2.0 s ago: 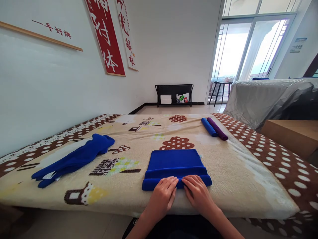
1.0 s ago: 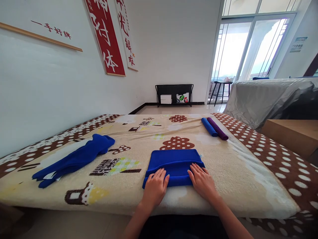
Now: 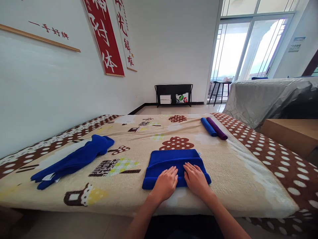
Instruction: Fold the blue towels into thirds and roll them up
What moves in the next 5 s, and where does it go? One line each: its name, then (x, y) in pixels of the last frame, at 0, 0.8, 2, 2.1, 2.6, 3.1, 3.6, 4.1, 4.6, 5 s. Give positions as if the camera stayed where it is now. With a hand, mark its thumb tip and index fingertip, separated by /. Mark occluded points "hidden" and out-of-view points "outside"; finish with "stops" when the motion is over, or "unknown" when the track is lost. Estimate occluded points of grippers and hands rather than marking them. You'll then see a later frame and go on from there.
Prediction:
left hand: (174, 175)/(175, 169) (173, 174)/(175, 168) (161, 169)/(162, 162) (156, 169)/(156, 162) (151, 192)/(159, 182) (152, 184)/(158, 180) (167, 181)/(172, 175) (161, 177)/(162, 169) (169, 179)/(171, 172) (173, 175)/(175, 170)
right hand: (189, 171)/(186, 165) (184, 172)/(181, 166) (191, 168)/(191, 160) (195, 167)/(196, 160) (207, 185)/(200, 178) (206, 180)/(201, 177) (193, 182)/(184, 172) (195, 175)/(195, 167) (188, 176)/(188, 171) (185, 174)/(182, 168)

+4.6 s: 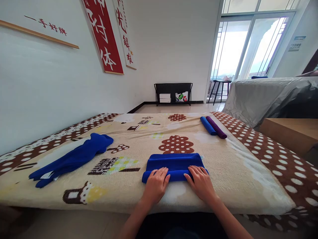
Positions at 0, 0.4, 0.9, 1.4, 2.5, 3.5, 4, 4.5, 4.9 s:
left hand: (169, 177)/(170, 171) (172, 173)/(175, 168) (159, 168)/(159, 164) (169, 166)/(169, 159) (153, 182)/(162, 173) (176, 175)/(177, 166) (160, 167)/(158, 162) (149, 182)/(157, 172) (150, 176)/(157, 169)
right hand: (187, 175)/(187, 169) (185, 172)/(182, 167) (196, 166)/(196, 161) (187, 164)/(187, 158) (205, 178)/(198, 170) (180, 175)/(177, 166) (195, 168)/(196, 162) (204, 181)/(197, 169) (202, 174)/(196, 169)

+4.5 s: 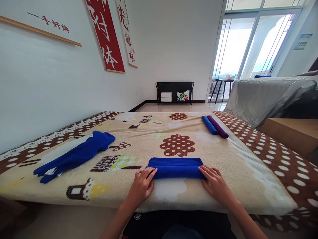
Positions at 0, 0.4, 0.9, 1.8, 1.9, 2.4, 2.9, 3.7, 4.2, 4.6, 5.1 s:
left hand: (150, 180)/(158, 170) (152, 173)/(159, 167) (163, 175)/(171, 167) (159, 175)/(163, 163) (158, 175)/(161, 163) (154, 174)/(158, 162) stops
right hand: (205, 179)/(198, 168) (203, 173)/(197, 167) (194, 176)/(185, 165) (195, 174)/(190, 162) (196, 174)/(191, 162) (201, 173)/(196, 161) (201, 172)/(196, 161) (201, 172)/(195, 161) (201, 172)/(195, 161) (200, 173)/(196, 161) (202, 170)/(196, 161)

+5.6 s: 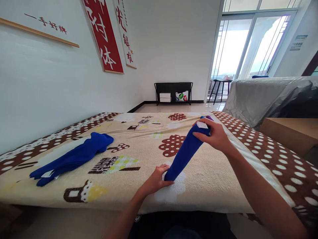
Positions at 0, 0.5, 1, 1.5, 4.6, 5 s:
blue towel: (186, 150) (185, 155) (186, 154) (191, 150) (210, 123) (210, 123)
blue towel: (80, 153) (80, 153) (80, 153) (80, 153) hidden (157, 158)
left hand: (174, 183)/(175, 172) (188, 190)/(184, 181) (190, 189)/(185, 181) (192, 188)/(189, 174) unknown
right hand: (193, 135)/(195, 128) (180, 136)/(187, 133) (179, 134)/(186, 131) (187, 128)/(194, 125) (224, 127)/(226, 127) (184, 150)/(183, 153)

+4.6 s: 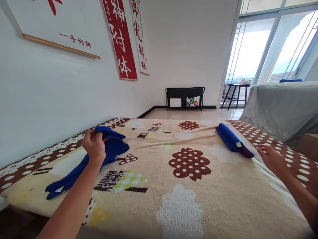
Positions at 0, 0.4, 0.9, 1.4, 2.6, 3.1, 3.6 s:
blue towel: hidden (171, 203) (173, 216) (171, 222) (201, 209) (212, 236) (200, 197)
right hand: (255, 149)/(258, 148) (205, 185)/(203, 186) (208, 190)/(208, 189) (201, 210)/(202, 208) (260, 168)/(251, 161) (297, 212)/(292, 204) (270, 161)/(280, 170)

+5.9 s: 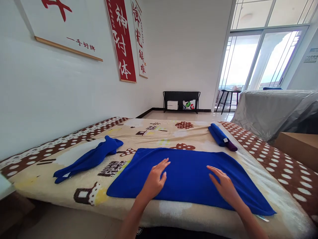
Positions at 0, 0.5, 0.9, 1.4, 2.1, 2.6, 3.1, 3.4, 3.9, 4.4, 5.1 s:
left hand: (166, 173)/(171, 161) (154, 176)/(152, 167) (149, 171)/(149, 161) (160, 157)/(160, 152) (140, 150)/(137, 148) unknown
right hand: (211, 175)/(206, 168) (224, 185)/(222, 176) (224, 179)/(224, 169) (217, 163)/(216, 157) (230, 157)/(234, 158) (230, 155)/(232, 154) unknown

